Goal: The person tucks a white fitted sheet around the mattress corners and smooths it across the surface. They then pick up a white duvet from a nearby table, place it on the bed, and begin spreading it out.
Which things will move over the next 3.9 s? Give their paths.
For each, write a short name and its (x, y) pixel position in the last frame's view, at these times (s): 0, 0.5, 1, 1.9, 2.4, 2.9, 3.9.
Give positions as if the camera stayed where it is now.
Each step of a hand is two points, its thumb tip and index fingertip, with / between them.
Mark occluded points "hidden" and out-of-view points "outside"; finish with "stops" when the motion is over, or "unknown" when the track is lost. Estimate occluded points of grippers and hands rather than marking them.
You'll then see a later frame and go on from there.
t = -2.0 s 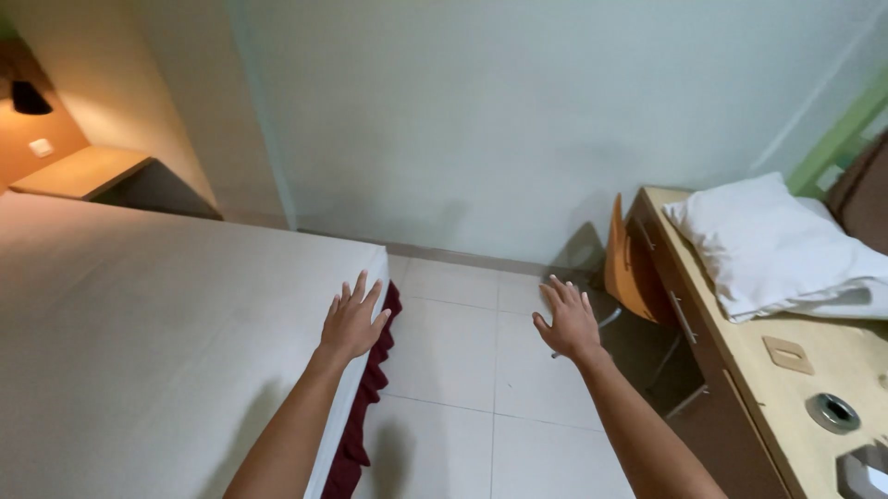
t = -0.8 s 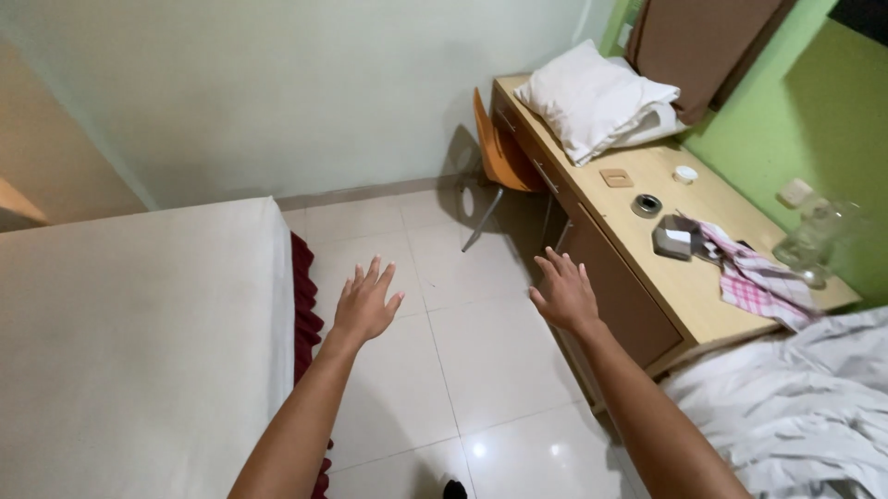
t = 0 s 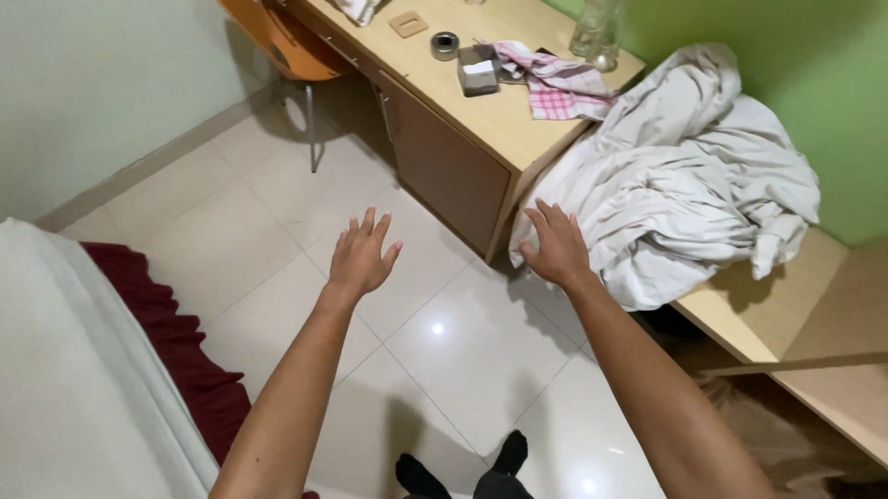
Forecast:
left hand: (397, 244)/(385, 214) (527, 254)/(520, 223) (618, 257)/(614, 228) (696, 261)/(694, 215) (698, 246)/(701, 212) (737, 261)/(713, 207) (719, 259)/(712, 218)
right hand: (523, 245)/(529, 210) (646, 275)/(657, 243) (722, 284)/(738, 256) (751, 233)/(755, 207) (738, 244)/(737, 193) (727, 234)/(717, 197) (708, 208)/(718, 159)

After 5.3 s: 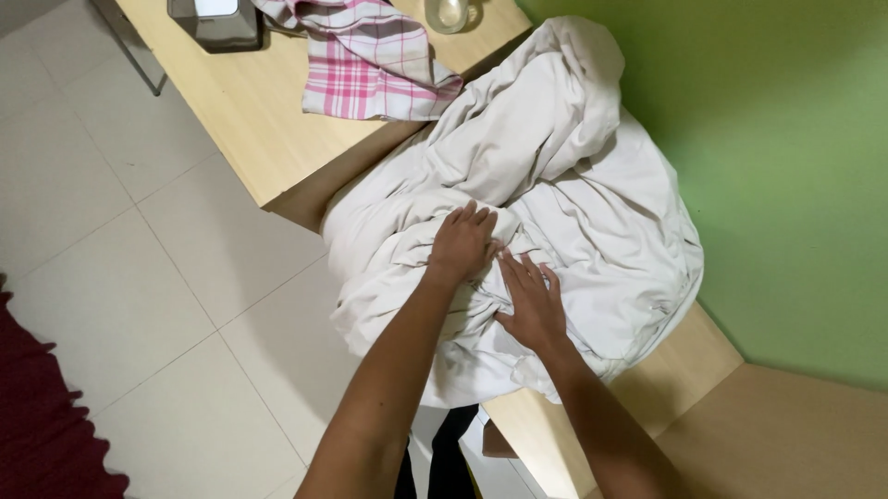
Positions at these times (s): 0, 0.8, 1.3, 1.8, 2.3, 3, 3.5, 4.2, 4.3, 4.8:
left hand: (504, 250)/(493, 213) (474, 326)/(472, 262) (471, 324)/(463, 249) (468, 317)/(468, 264) (479, 337)/(464, 250) (468, 308)/(466, 263) (441, 321)/(438, 285) (170, 410)/(144, 371) (126, 442)/(90, 400) outside
right hand: (496, 317)/(502, 259) (489, 317)/(479, 256) (488, 317)/(481, 260) (490, 331)/(481, 242) (489, 320)/(474, 252) (484, 312)/(472, 264) (472, 317)/(451, 279) (216, 379)/(150, 354) (174, 405)/(100, 383) outside

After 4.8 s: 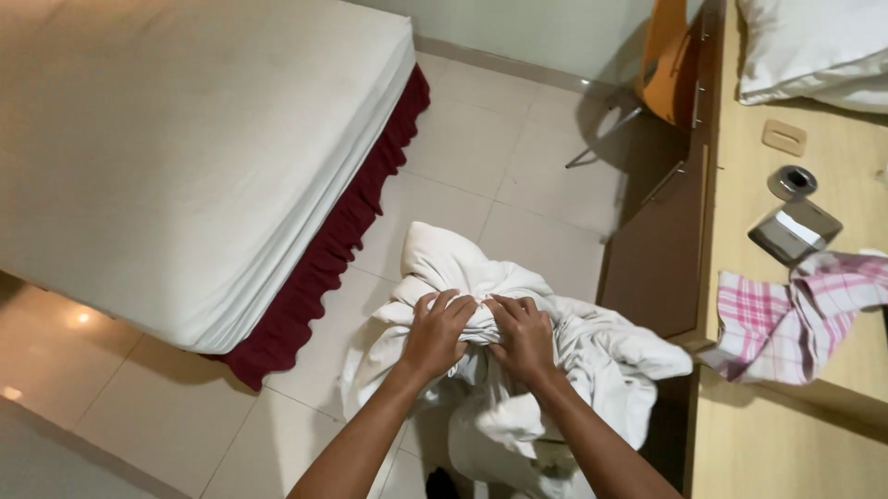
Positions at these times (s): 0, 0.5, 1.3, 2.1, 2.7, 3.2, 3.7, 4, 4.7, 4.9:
left hand: (459, 337)/(475, 304) (383, 244)/(380, 207) (211, 93)/(191, 57) (196, 138)/(176, 120) (246, 152)/(226, 136) (288, 153)/(265, 137) (295, 164)/(269, 149) (290, 149)/(255, 136) (266, 128)/(231, 130) (265, 134)/(231, 140)
right hand: (493, 346)/(485, 299) (410, 241)/(389, 201) (225, 80)/(189, 43) (230, 126)/(219, 99) (313, 134)/(299, 105) (365, 117)/(349, 86) (377, 119)/(360, 91) (353, 106)/(335, 78) (304, 60)/(275, 42) (290, 56)/(262, 41)

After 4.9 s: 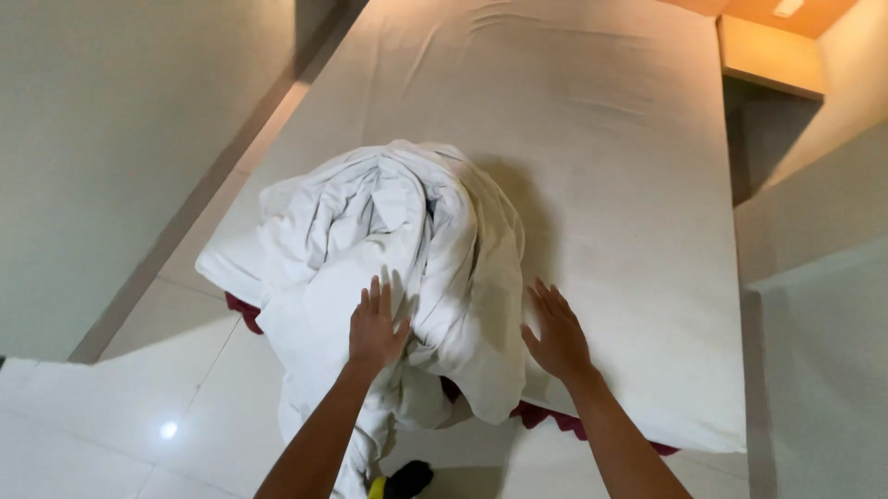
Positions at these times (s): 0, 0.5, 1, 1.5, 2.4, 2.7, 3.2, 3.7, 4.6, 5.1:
left hand: (405, 315)/(382, 278) (406, 312)/(370, 285) (413, 300)/(360, 272) (408, 301)/(359, 272) (417, 273)/(361, 261) (424, 263)/(403, 233) (486, 210)/(484, 177) (497, 205)/(498, 178) (443, 240)/(429, 206) (465, 224)/(463, 188)
right hand: (524, 327)/(530, 286) (482, 280)/(473, 244) (420, 276)/(377, 241) (403, 280)/(364, 255) (436, 246)/(411, 239) (483, 218)/(457, 208) (549, 182)/(537, 158) (520, 209)/(509, 161) (502, 215)/(490, 168) (494, 216)/(476, 168)

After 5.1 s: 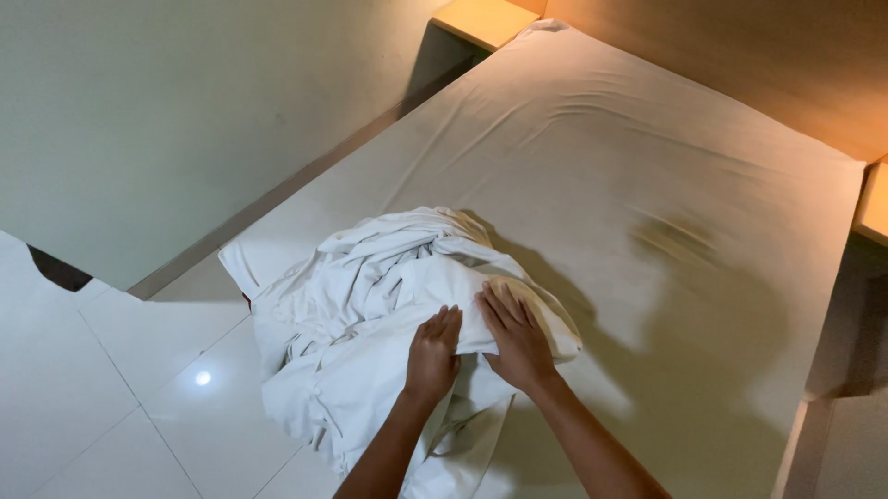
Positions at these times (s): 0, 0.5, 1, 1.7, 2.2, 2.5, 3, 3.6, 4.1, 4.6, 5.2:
left hand: (450, 353)/(458, 310) (485, 367)/(454, 314) (455, 371)/(457, 323) (480, 384)/(436, 339) (452, 402)/(446, 347) (507, 384)/(516, 331) (595, 382)/(614, 334) (544, 422)/(533, 365) (498, 417)/(513, 374) (477, 408)/(478, 361) (585, 372)/(599, 321)
right hand: (486, 356)/(477, 292) (523, 347)/(510, 296) (500, 369)/(482, 314) (508, 363)/(487, 324) (528, 372)/(499, 331) (586, 366)/(574, 319) (625, 393)/(638, 335) (602, 401)/(604, 345) (538, 412)/(525, 359) (569, 392)/(553, 354) (650, 397)/(667, 339)

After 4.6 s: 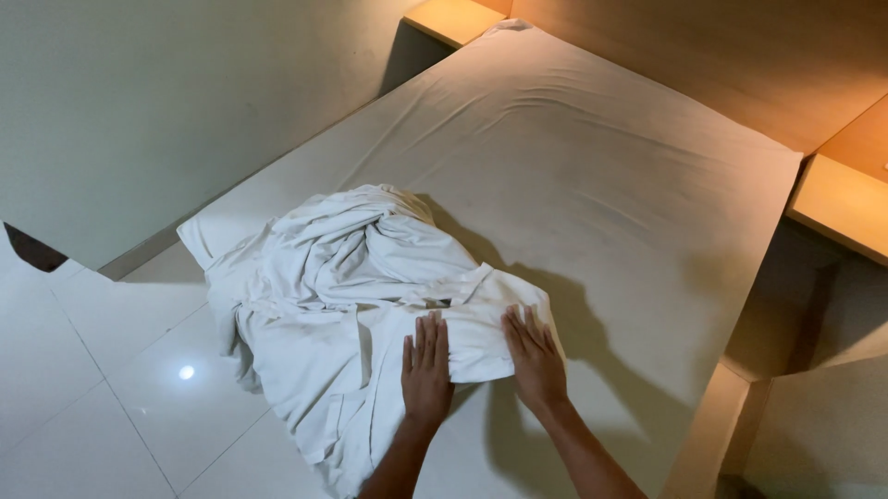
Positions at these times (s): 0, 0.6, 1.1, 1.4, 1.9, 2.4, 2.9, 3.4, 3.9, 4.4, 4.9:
left hand: (439, 367)/(438, 322) (538, 334)/(547, 287) (545, 342)/(550, 313) (554, 336)/(533, 295) (483, 341)/(491, 295) (563, 330)/(577, 284) (596, 359)/(596, 328) (519, 345)/(517, 320) (400, 308)/(396, 279) (303, 304)/(301, 271) (301, 268)/(302, 239)
right hand: (522, 348)/(505, 313) (594, 352)/(605, 298) (554, 342)/(557, 303) (552, 337)/(554, 298) (567, 331)/(565, 288) (604, 333)/(603, 282) (610, 371)/(618, 323) (566, 360)/(574, 319) (510, 347)/(528, 305) (439, 343)/(461, 302) (391, 295)/(408, 260)

